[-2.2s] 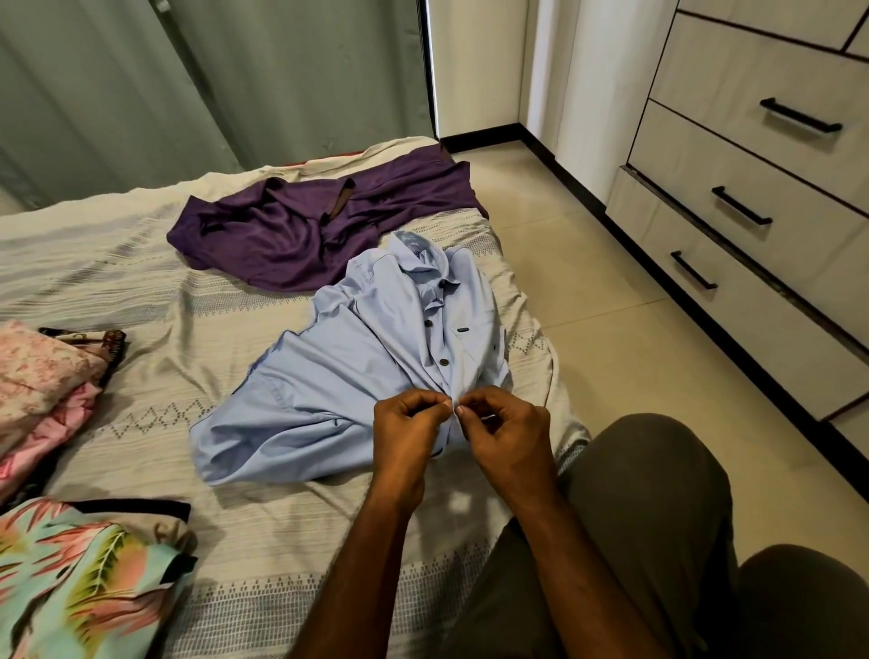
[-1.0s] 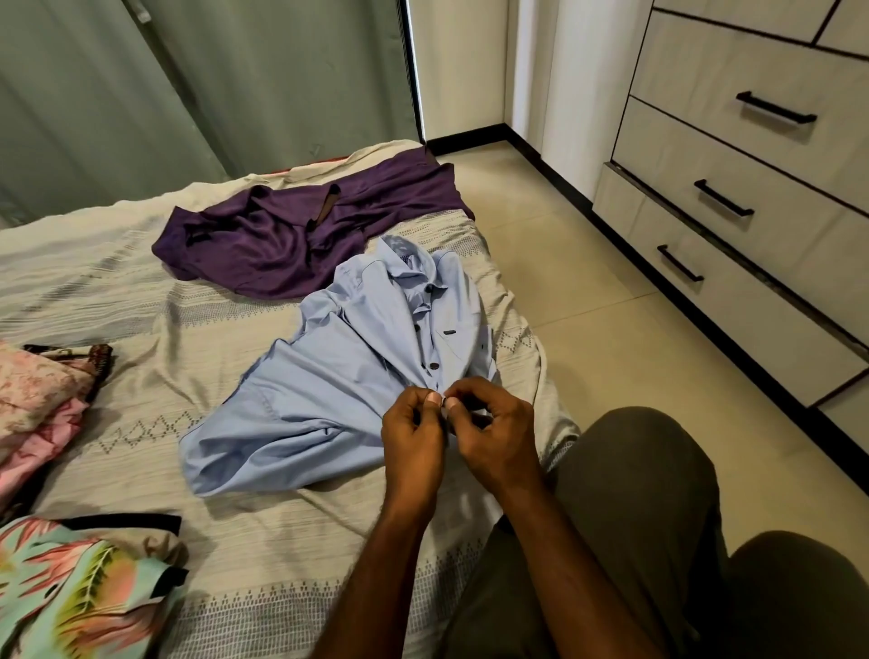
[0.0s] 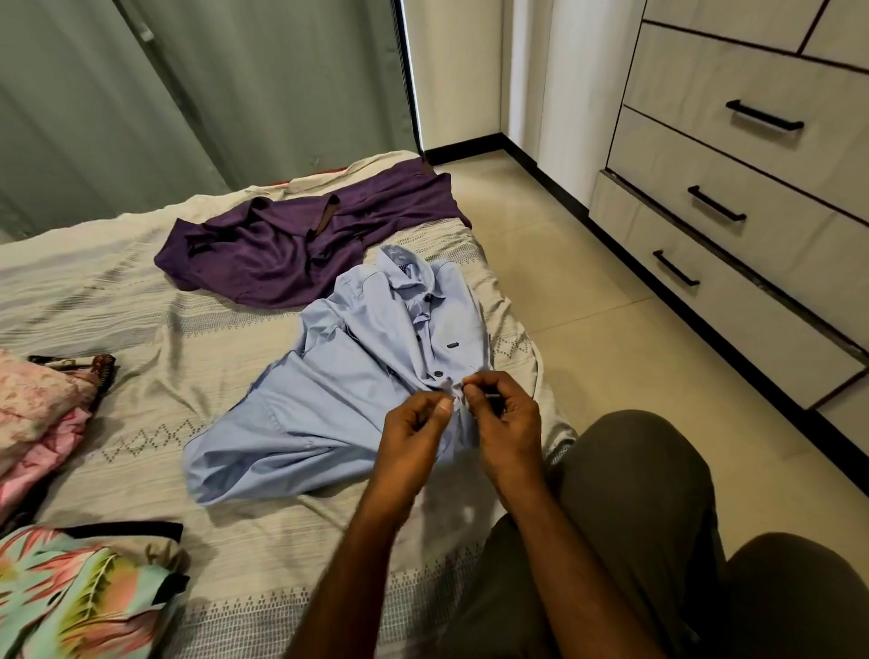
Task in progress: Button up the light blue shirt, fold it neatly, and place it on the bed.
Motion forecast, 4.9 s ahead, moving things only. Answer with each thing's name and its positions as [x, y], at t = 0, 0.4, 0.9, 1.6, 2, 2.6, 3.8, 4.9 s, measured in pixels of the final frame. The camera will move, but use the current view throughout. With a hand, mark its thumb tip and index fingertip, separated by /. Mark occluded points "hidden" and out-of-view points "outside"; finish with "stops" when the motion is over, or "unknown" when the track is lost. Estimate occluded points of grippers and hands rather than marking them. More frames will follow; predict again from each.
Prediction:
left hand: [449, 402]/[458, 409] [407, 397]/[408, 389] [343, 418]/[351, 406] [352, 398]/[359, 413] [337, 383]/[343, 401] [324, 391]/[331, 396] [440, 422]/[442, 413] [427, 418]/[436, 419]
right hand: [467, 388]/[467, 382] [430, 442]/[444, 416] [467, 396]/[476, 412] [458, 424]/[461, 423] [428, 466]/[443, 439] [446, 461]/[442, 458] [450, 409]/[446, 415] [433, 421]/[439, 415]

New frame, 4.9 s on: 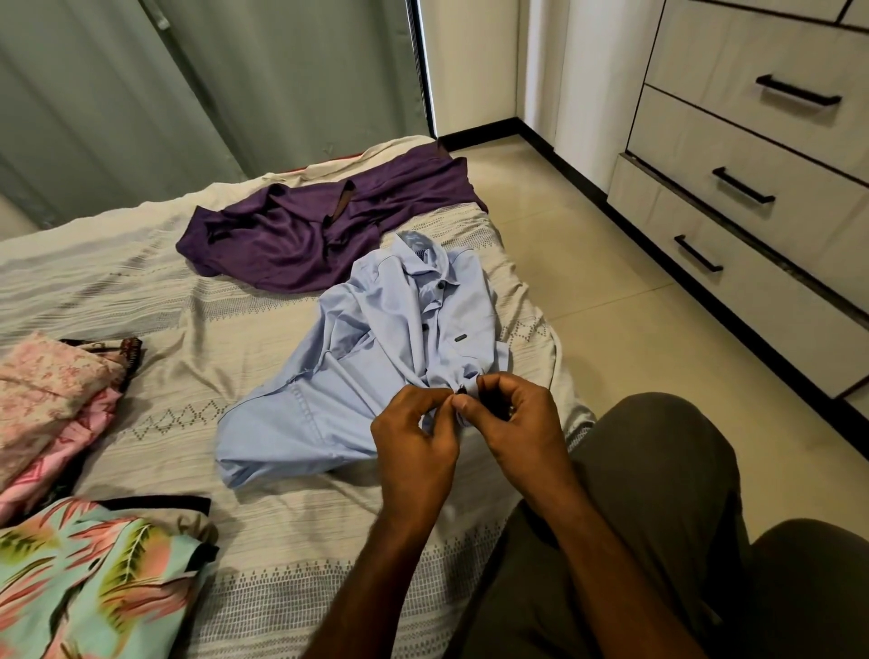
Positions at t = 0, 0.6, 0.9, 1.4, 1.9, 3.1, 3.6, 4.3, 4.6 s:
light blue button-up shirt: [383, 360] [384, 359] [382, 356] [377, 354] [381, 360] [390, 354] [397, 355] [386, 338] [388, 357]
left hand: [448, 396]/[457, 397] [460, 406]/[459, 405] [462, 396]/[467, 394] [483, 372]/[489, 360] [476, 374]/[489, 367] [429, 343]/[421, 343] [418, 375]/[412, 359] [330, 249]/[336, 240] [415, 440]/[409, 421]
right hand: [454, 399]/[460, 392] [461, 411]/[461, 408] [473, 398]/[474, 387] [493, 383]/[493, 370] [512, 382]/[501, 367] [512, 379]/[512, 400] [509, 380]/[509, 398] [509, 299]/[512, 308] [501, 386]/[503, 398]

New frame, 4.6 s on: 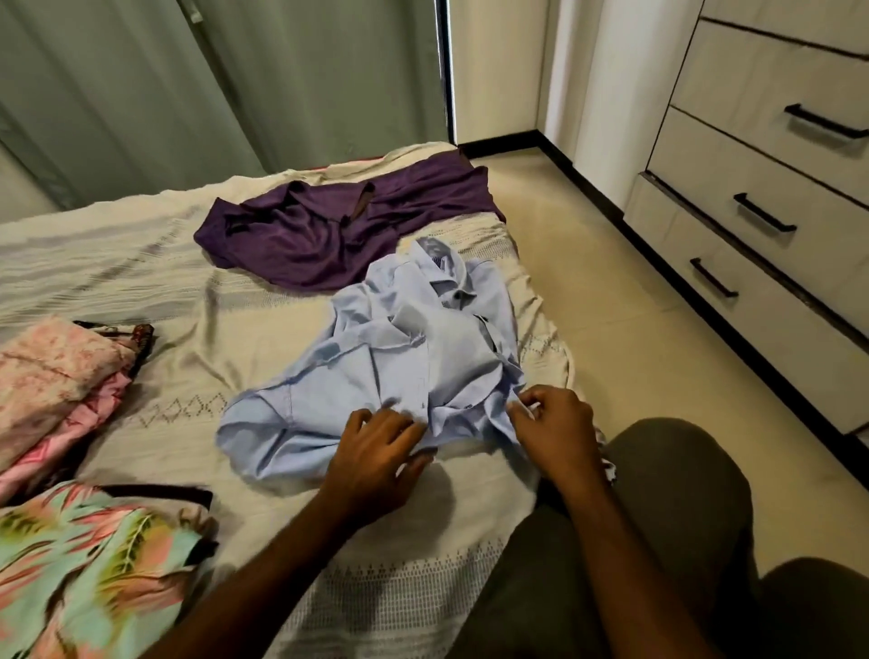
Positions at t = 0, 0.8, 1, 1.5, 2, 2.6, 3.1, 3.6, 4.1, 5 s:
left hand: [423, 450]/[418, 430] [425, 518]/[429, 468] [443, 424]/[449, 422] [468, 432]/[468, 423] [494, 405]/[492, 409] [493, 404]/[489, 402] [484, 399]/[492, 400] [488, 410]/[496, 407] [514, 387]/[537, 365] [501, 386]/[508, 380]
right hand: [514, 402]/[514, 414] [509, 411]/[509, 416] [515, 405]/[514, 406] [524, 408]/[522, 412] [502, 404]/[502, 405] [504, 398]/[490, 394] [505, 397]/[506, 395] [499, 407]/[504, 397] [513, 396]/[517, 383] [522, 395]/[521, 382]

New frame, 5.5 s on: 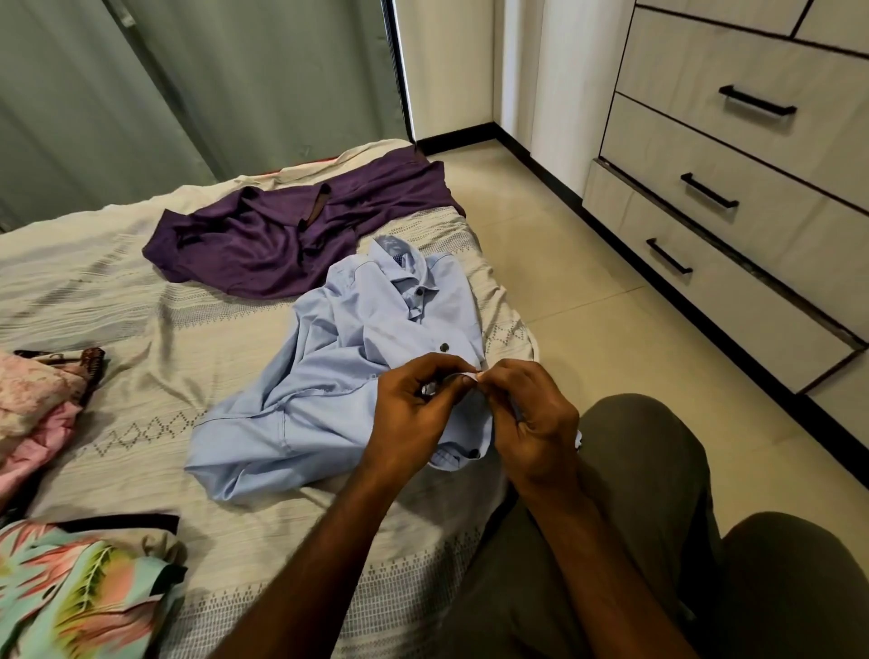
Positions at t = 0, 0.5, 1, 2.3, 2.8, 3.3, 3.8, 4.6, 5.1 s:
left hand: [463, 376]/[469, 371] [459, 375]/[473, 367] [460, 345]/[468, 363] [442, 454]/[453, 432] [438, 414]/[446, 410] [475, 410]/[470, 411] [475, 377]/[476, 376] [484, 385]/[489, 378] [475, 383]/[482, 385]
right hand: [493, 380]/[484, 374] [491, 382]/[480, 368] [487, 384]/[488, 368] [495, 380]/[498, 380] [496, 389]/[498, 384] [498, 391]/[499, 389] [491, 382]/[487, 386] [496, 372]/[494, 373] [486, 384]/[488, 374]

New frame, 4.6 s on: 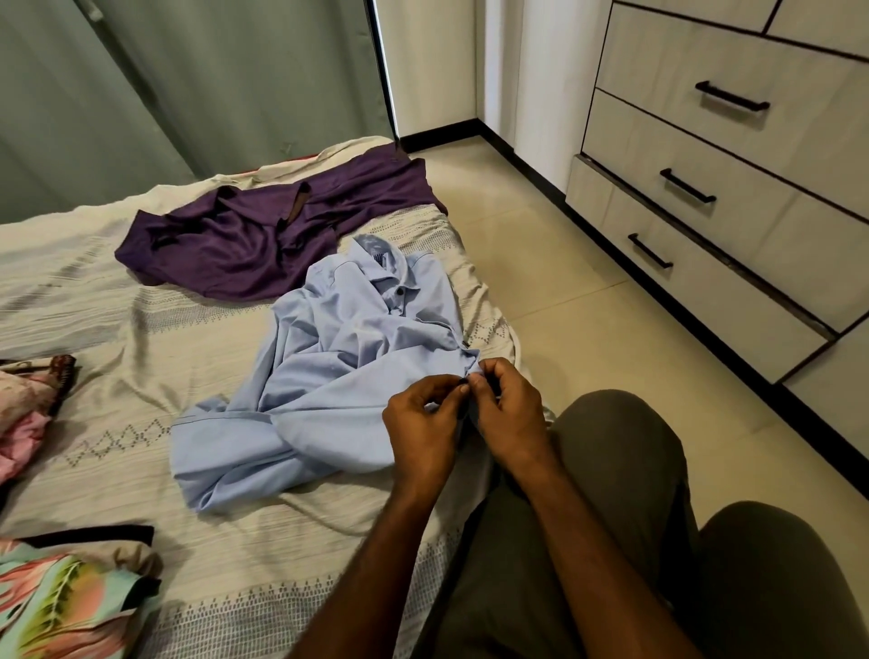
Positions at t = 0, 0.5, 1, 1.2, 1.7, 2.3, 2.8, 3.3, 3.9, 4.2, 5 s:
light blue button-up shirt: [342, 374] [342, 373] [338, 373] [336, 374] [337, 374] [339, 373] [341, 374] [347, 382] [351, 389] [362, 387] [313, 318]
left hand: [463, 384]/[468, 378] [454, 383]/[461, 385] [447, 392]/[452, 395] [442, 390]/[449, 398] [448, 382]/[471, 342] [463, 377]/[466, 373] [464, 374]/[478, 368] [401, 365]/[394, 354] [335, 334]/[332, 342] [305, 288]/[318, 290] [310, 189]/[323, 143]
right hand: [476, 372]/[474, 373] [465, 384]/[467, 374] [453, 393]/[456, 390] [453, 394]/[453, 388] [462, 389]/[459, 373] [485, 379]/[481, 374] [483, 378]/[467, 360] [450, 373]/[461, 383] [379, 274]/[378, 263] [356, 279]/[371, 280] [303, 106]/[314, 131]

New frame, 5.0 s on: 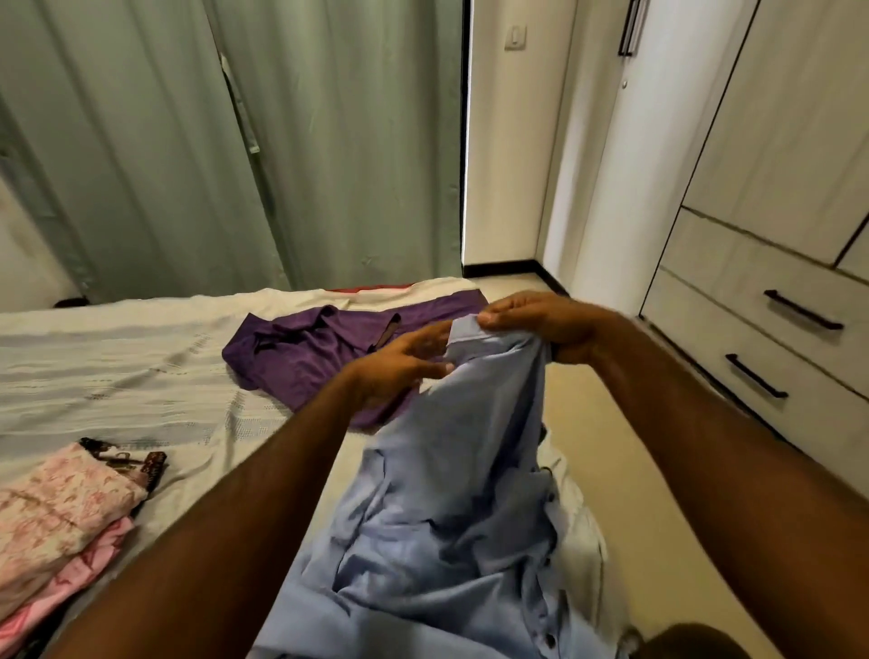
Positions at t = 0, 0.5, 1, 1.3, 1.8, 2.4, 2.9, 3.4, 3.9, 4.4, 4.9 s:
light blue button-up shirt: [448, 510] [502, 364] [538, 233] [584, 252] [549, 262] [599, 151] [375, 365] [398, 595] [396, 493] [417, 502] [414, 500]
left hand: [453, 372]/[467, 331] [494, 95]/[479, 72] outside outside outside unknown
right hand: [478, 322]/[476, 336] [681, 50]/[650, 76] outside outside outside unknown

